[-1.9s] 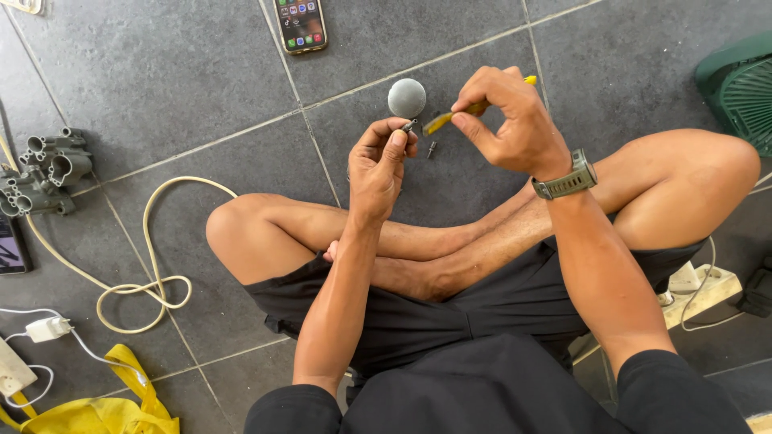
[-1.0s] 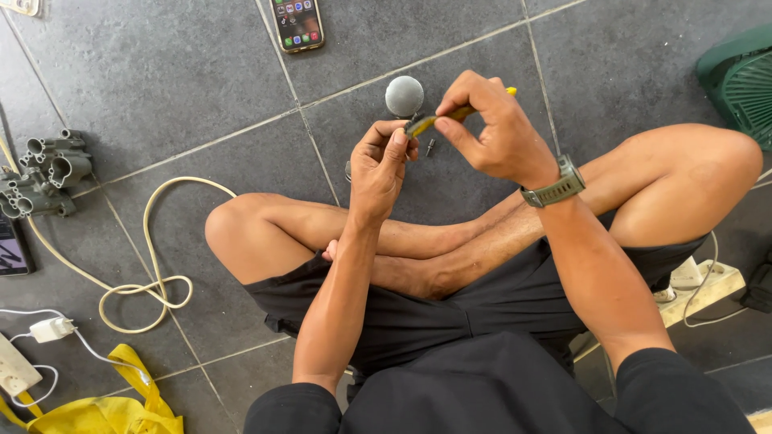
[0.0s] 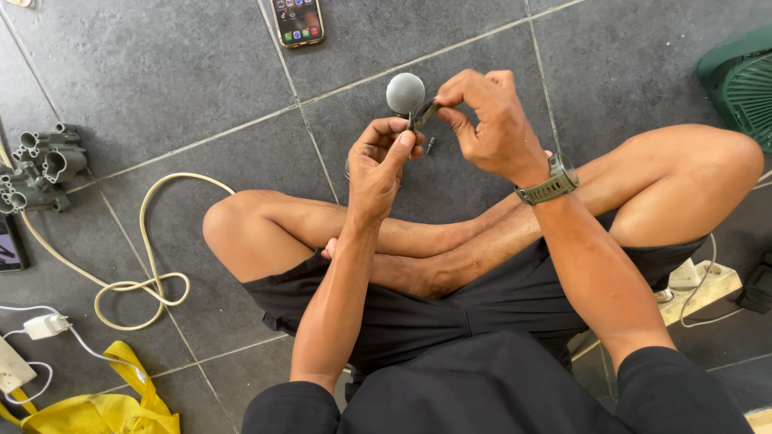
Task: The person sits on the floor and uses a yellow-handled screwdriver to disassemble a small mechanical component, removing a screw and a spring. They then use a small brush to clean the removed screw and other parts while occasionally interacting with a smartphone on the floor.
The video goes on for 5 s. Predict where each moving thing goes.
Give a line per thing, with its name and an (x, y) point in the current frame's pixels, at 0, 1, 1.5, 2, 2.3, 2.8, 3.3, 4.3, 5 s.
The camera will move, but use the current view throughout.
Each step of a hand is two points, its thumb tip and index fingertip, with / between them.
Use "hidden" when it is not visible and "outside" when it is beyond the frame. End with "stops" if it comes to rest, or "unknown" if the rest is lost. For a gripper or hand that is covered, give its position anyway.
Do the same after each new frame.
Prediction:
yellow-handled small brush: (449, 102) (466, 103) (464, 109) (466, 101) (464, 102) (454, 116) (468, 98) (469, 112) (466, 120)
small cylindrical metal screw part: (410, 123) (412, 124) (402, 123) (406, 119) (407, 121) (404, 127) (411, 124) (413, 142) (410, 143)
left hand: (408, 136)/(407, 126) (410, 134)/(406, 121) (397, 128)/(403, 109) (407, 133)/(403, 118) (407, 133)/(407, 119) (408, 132)/(409, 117) (410, 135)/(414, 121) (406, 144)/(410, 135) (401, 145)/(411, 134)
right hand: (442, 108)/(443, 109) (448, 103)/(449, 98) (448, 108)/(443, 105) (446, 106)/(450, 107) (441, 104)/(446, 108) (432, 121)/(436, 122) (445, 100)/(451, 103) (457, 115)/(455, 104) (452, 127)/(451, 118)

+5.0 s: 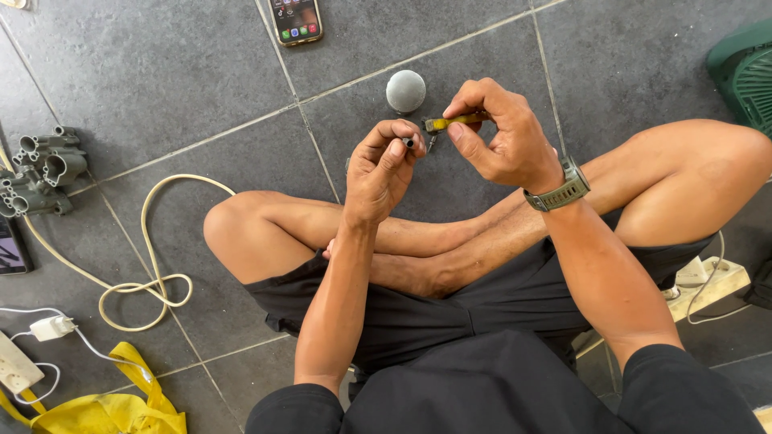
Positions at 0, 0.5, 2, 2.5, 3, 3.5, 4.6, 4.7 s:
yellow-handled small brush: (467, 118) (462, 121) (456, 125) (459, 128) (463, 120) (469, 126) (473, 139) (473, 139)
small cylindrical metal screw part: (409, 142) (410, 133) (403, 120) (398, 117) (402, 126) (410, 133) (418, 144) (419, 146)
left hand: (400, 145)/(410, 134) (411, 139)/(412, 122) (398, 131)/(397, 122) (394, 129)/(391, 120) (394, 130)/(400, 122) (404, 135)/(410, 128) (409, 146)/(416, 137) (410, 147)/(416, 138)
right hand: (452, 125)/(451, 117) (443, 124)/(438, 115) (436, 126)/(439, 114) (436, 124)/(439, 115) (447, 127)/(444, 123) (455, 135)/(450, 131) (460, 142)/(456, 147) (462, 142)/(456, 147)

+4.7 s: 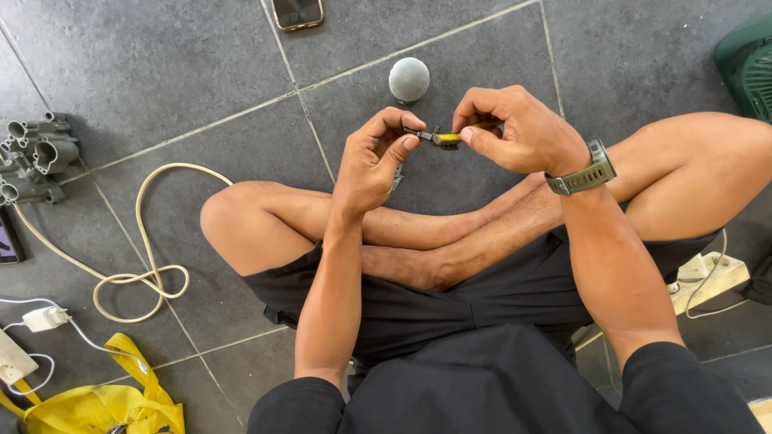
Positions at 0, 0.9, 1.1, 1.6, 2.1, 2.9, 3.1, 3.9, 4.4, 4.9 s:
yellow-handled small brush: (478, 129) (479, 114) (478, 113) (471, 107) (483, 89) (484, 88) (482, 88) (478, 97) stops
small cylindrical metal screw part: (422, 135) (423, 128) (423, 128) (421, 135) (415, 130) (416, 126) stops
left hand: (413, 136)/(419, 127) (416, 129)/(419, 132) (415, 127)/(413, 139) (410, 123)/(405, 154) (404, 118)/(394, 156) (406, 119)/(406, 142) (407, 120)/(408, 136) (406, 118)/(415, 106) (398, 115)/(403, 109) (401, 114)/(404, 121)
right hand: (466, 132)/(460, 137) (463, 123)/(460, 120) (460, 122)/(457, 122) (454, 119)/(452, 119) (451, 107)/(456, 109) (451, 106)/(456, 110) (453, 107)/(454, 110) (457, 105)/(454, 104) stops

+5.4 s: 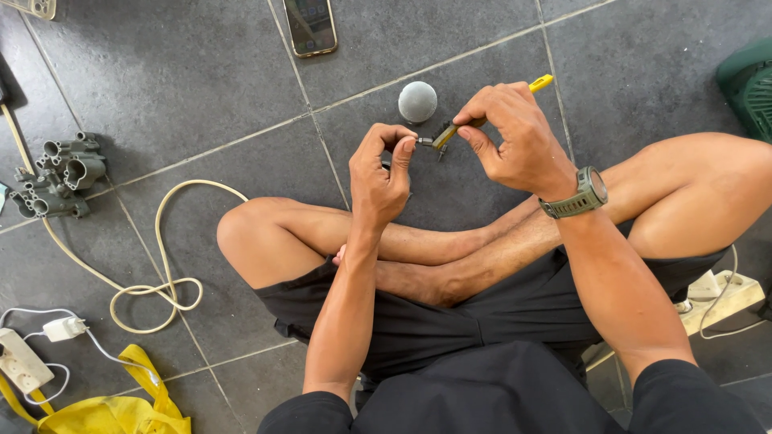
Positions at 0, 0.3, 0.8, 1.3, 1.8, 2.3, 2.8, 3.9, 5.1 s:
left hand: (408, 134)/(414, 139) (408, 136)/(414, 130) (408, 137)/(412, 120) (405, 136)/(408, 116) (414, 140)/(397, 114) (409, 133)/(415, 142) (406, 132)/(414, 135) (415, 138)/(417, 140) (414, 141)/(418, 149)

